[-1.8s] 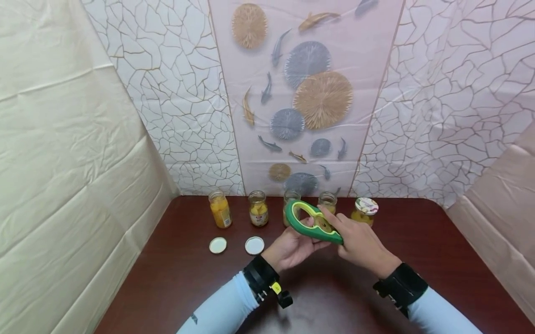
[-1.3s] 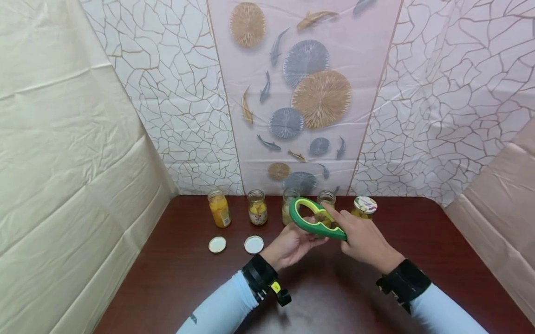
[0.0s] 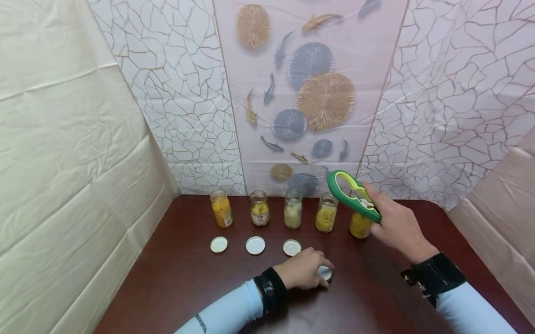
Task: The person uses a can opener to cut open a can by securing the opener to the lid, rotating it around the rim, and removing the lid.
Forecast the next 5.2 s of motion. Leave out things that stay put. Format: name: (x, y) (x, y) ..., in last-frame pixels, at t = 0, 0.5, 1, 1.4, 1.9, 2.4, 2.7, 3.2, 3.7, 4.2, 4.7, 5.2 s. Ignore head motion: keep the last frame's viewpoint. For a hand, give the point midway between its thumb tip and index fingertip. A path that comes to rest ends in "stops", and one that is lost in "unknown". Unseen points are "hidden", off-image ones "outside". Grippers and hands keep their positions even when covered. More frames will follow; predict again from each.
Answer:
green jar opener: (354, 197) (357, 198) (358, 198) (356, 205) (350, 205) (373, 194) (382, 198) (383, 199) (387, 200) (392, 203) stops
small gold lid with white inside: (324, 272) (330, 268) (328, 258) (328, 251) (328, 252) (325, 253) (325, 252) (325, 252) hidden hidden hidden hidden
wide glass jar of yellow fruit: (361, 224) (361, 224) (361, 224) (361, 224) (361, 224) (361, 224) (361, 224) (361, 224) (361, 224) (365, 215) (366, 220) (338, 237)
white lid with colorful print: (365, 203) (365, 203) (365, 203) (365, 203) (365, 203) (365, 203) (365, 203) (365, 203) (365, 203) (368, 207) (369, 213) (345, 235)
left hand: (335, 276) (339, 272) (340, 260) (339, 254) (339, 254) (336, 252) (326, 250) (327, 251) (358, 229) (374, 217) (374, 220) (353, 245)
right hand: (374, 200) (376, 201) (378, 201) (374, 206) (370, 208) (391, 198) (400, 200) (402, 202) (408, 204) (413, 208) (412, 207) (408, 208)

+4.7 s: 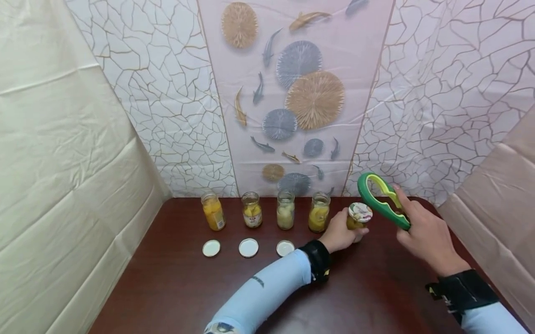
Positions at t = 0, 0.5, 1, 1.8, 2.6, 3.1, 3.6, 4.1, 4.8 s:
green jar opener: (384, 201) (380, 203) (366, 205) (322, 231) (319, 235) (315, 234) (310, 235) (310, 242) (346, 212)
wide glass jar of yellow fruit: (357, 221) (332, 247) (318, 244) (318, 247) (318, 252) (316, 251) (310, 254) (314, 262) (313, 257)
white lid with colorful print: (360, 212) (337, 238) (325, 235) (329, 234) (331, 238) (327, 237) (322, 239) (321, 244) (356, 215)
left hand: (366, 219) (345, 244) (332, 242) (335, 243) (336, 245) (332, 243) (327, 244) (326, 251) (322, 252)
right hand: (402, 204) (398, 206) (384, 208) (346, 232) (343, 238) (339, 238) (334, 238) (333, 239) (368, 215)

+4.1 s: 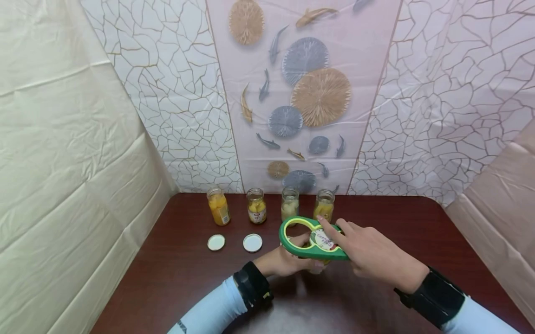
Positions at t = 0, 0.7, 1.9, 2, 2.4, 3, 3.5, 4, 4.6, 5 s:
green jar opener: (313, 238) (351, 210) (401, 195) (405, 194) (404, 197) (403, 198) (390, 202) (381, 205) (340, 230) (328, 242)
wide glass jar of yellow fruit: (317, 258) (316, 253) (351, 230) (353, 228) (357, 221) (358, 214) stops
white lid with colorful print: (324, 239) (360, 212) (412, 200) (415, 200) (414, 202) (412, 204) (400, 206) (389, 208) (348, 233) (338, 244)
left hand: (330, 248) (326, 249) (358, 223) (360, 221) (363, 214) (362, 211) (346, 238) (306, 242) (337, 240) (338, 232)
right hand: (337, 237) (372, 213) (422, 204) (426, 204) (427, 206) (424, 207) (411, 209) (400, 210) (364, 232) (350, 241)

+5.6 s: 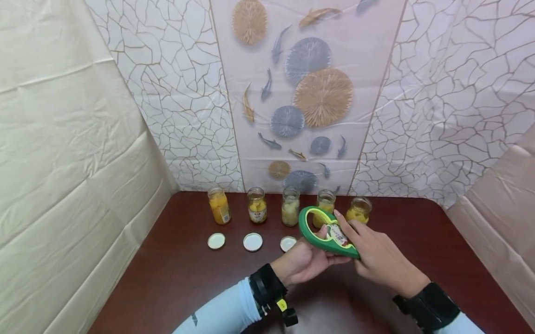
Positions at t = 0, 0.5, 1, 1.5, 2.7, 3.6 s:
green jar opener: (329, 232) (395, 194) (405, 196) (407, 197) (401, 212) (397, 217)
white lid with colorful print: (338, 235) (313, 232) (339, 246) (359, 257) stops
left hand: (339, 222) (322, 228) (347, 244) (366, 260) (349, 256) (292, 245)
right hand: (351, 232) (406, 201) (416, 202) (419, 203) (413, 217) (409, 222)

